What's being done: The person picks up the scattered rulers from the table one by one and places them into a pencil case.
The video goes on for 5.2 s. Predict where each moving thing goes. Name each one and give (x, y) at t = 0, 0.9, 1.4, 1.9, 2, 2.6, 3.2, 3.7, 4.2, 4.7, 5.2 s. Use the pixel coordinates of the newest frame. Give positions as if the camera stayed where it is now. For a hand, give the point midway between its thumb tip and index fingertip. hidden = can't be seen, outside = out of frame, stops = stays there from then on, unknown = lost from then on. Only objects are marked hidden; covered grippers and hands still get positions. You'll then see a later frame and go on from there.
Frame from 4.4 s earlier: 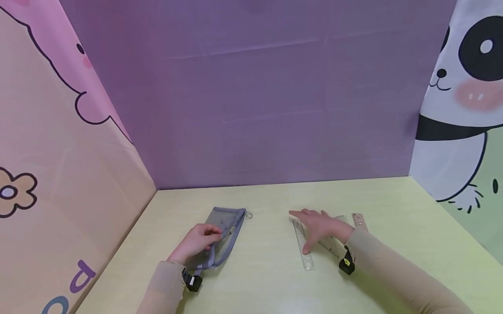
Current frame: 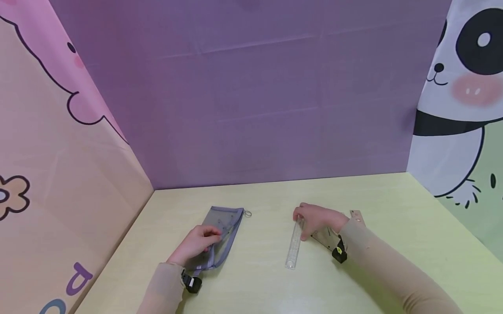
clear straight ruler: (295, 242) (282, 232) (281, 231) (284, 227) (288, 226) (297, 231) (297, 233) (296, 238) stops
right hand: (290, 228) (294, 227) (295, 229) (288, 234) (289, 235) (284, 219) (281, 220) (281, 221) (280, 227) (281, 224) (285, 215)

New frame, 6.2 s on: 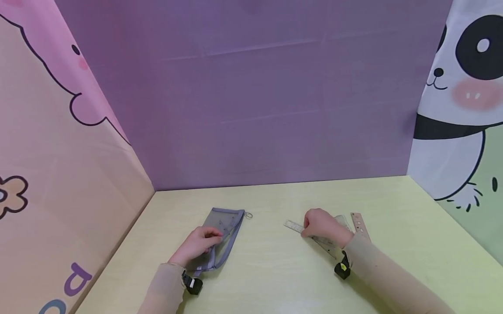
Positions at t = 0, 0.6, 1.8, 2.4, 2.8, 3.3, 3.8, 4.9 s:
clear straight ruler: (303, 230) (304, 230) (302, 227) (296, 223) (294, 223) (295, 224) (293, 226) (271, 230)
right hand: (296, 230) (297, 230) (290, 213) (289, 212) (288, 211) (288, 213) (286, 214) (263, 218)

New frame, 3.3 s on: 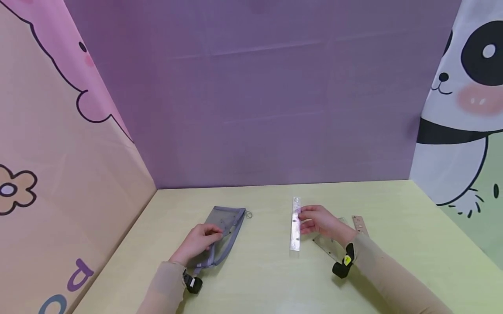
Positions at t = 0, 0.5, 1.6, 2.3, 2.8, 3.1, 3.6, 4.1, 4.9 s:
clear straight ruler: (296, 224) (294, 226) (272, 230) (263, 232) (252, 235) (247, 234) (237, 238) hidden hidden
right hand: (289, 214) (287, 214) (264, 218) (255, 221) (246, 224) (242, 225) (233, 226) (225, 226) (235, 224)

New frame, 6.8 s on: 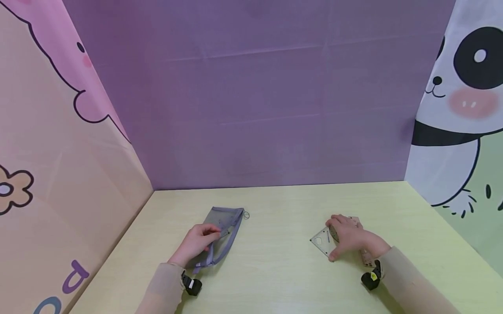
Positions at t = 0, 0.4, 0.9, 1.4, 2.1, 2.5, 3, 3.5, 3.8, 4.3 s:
clear triangular set square: (323, 241) (322, 239) (321, 238) (324, 234) (321, 223) (321, 222) (318, 224) (319, 222) (318, 223) (312, 222)
clear protractor: (335, 235) (334, 233) (339, 241) (344, 248) stops
right hand: (318, 239) (317, 235) (314, 228) (315, 218) (313, 213) (315, 213) (312, 216) (312, 214) (311, 214) (305, 212)

